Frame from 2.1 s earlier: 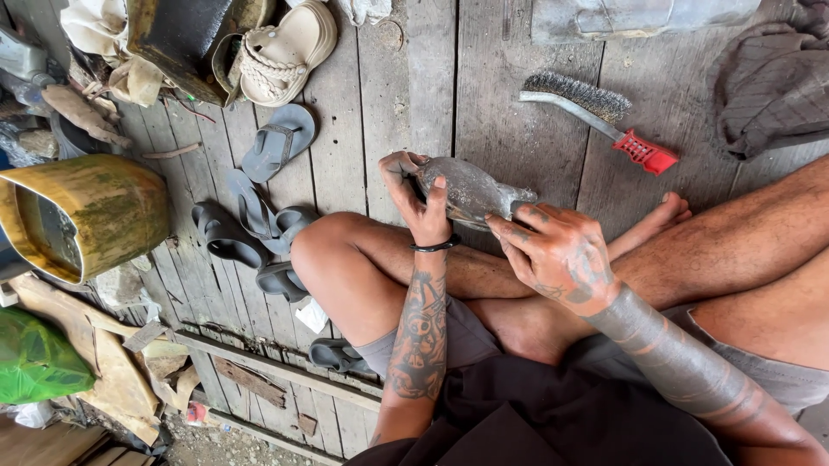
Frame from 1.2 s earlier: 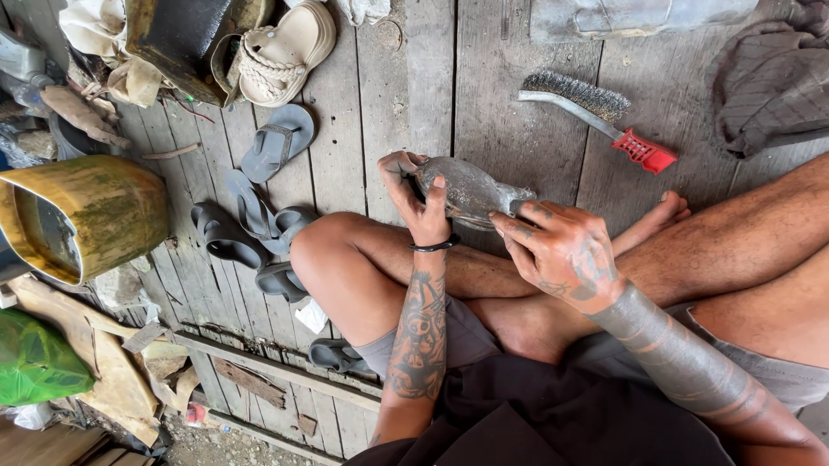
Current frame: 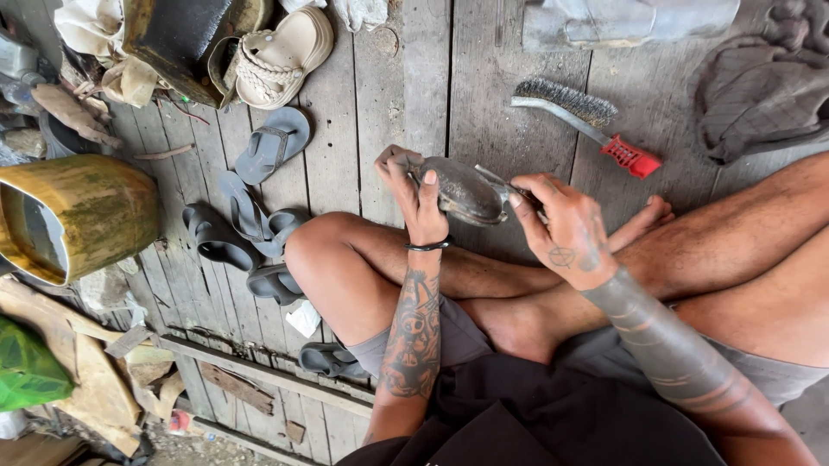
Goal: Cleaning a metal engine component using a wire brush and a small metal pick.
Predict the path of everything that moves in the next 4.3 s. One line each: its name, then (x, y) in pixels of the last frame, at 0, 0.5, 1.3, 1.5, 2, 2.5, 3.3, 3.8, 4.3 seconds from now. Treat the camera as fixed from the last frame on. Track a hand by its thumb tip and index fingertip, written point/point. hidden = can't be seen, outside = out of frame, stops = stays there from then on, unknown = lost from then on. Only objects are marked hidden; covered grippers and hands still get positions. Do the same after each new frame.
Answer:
gray metal engine component: (464, 190) (465, 194) (474, 200) (473, 199) (476, 205) (475, 206) (475, 203) (477, 205) (482, 209)
small metal pick: (496, 179) (490, 179) (480, 178) (480, 181) (483, 184) (485, 188) (491, 204) (487, 209) (489, 211)
left hand: (426, 172)/(420, 167) (462, 197)/(445, 155) (435, 176)/(466, 157) (432, 172)/(466, 155) (464, 183)/(466, 161) (442, 185)/(465, 166) (455, 166)/(472, 165) (459, 170)/(473, 168) (466, 174)/(479, 172)
right hand: (516, 196)/(511, 182) (486, 227)/(496, 202) (470, 230)/(482, 182) (471, 234)/(482, 184) (471, 239)/(484, 188) (473, 239)/(494, 188) (510, 225)/(491, 201) (520, 235)/(493, 210) (524, 239)/(493, 211)

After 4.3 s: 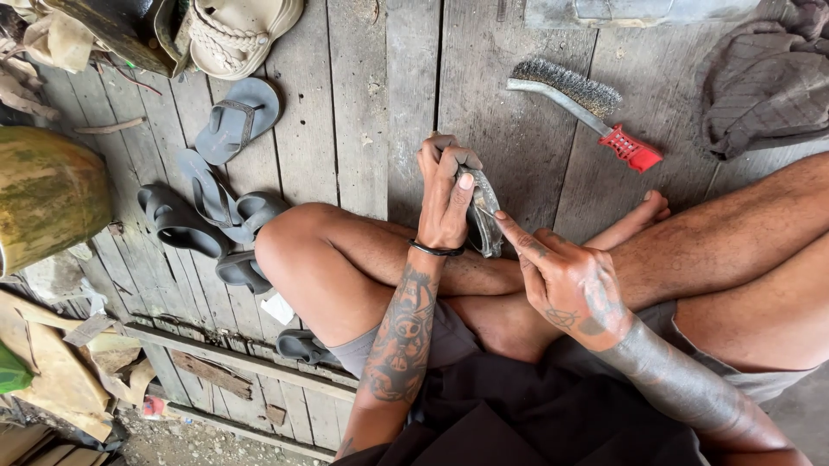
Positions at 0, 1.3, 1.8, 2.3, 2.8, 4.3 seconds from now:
gray metal engine component: (482, 211) (486, 214) (485, 214) (486, 221) (475, 233) (464, 225)
small metal pick: (490, 212) (491, 212) (491, 211) (491, 222) (515, 191) (527, 184)
left hand: (466, 173)/(479, 168) (473, 176)/(480, 172) (473, 175)/(480, 171) (472, 177)/(480, 173) (471, 203)/(460, 186) (450, 236)/(433, 195)
right hand: (527, 244)/(494, 212) (531, 247)/(495, 209) (530, 246)/(495, 209) (530, 246)/(502, 222) (540, 196)/(529, 197) (534, 193)/(528, 197)

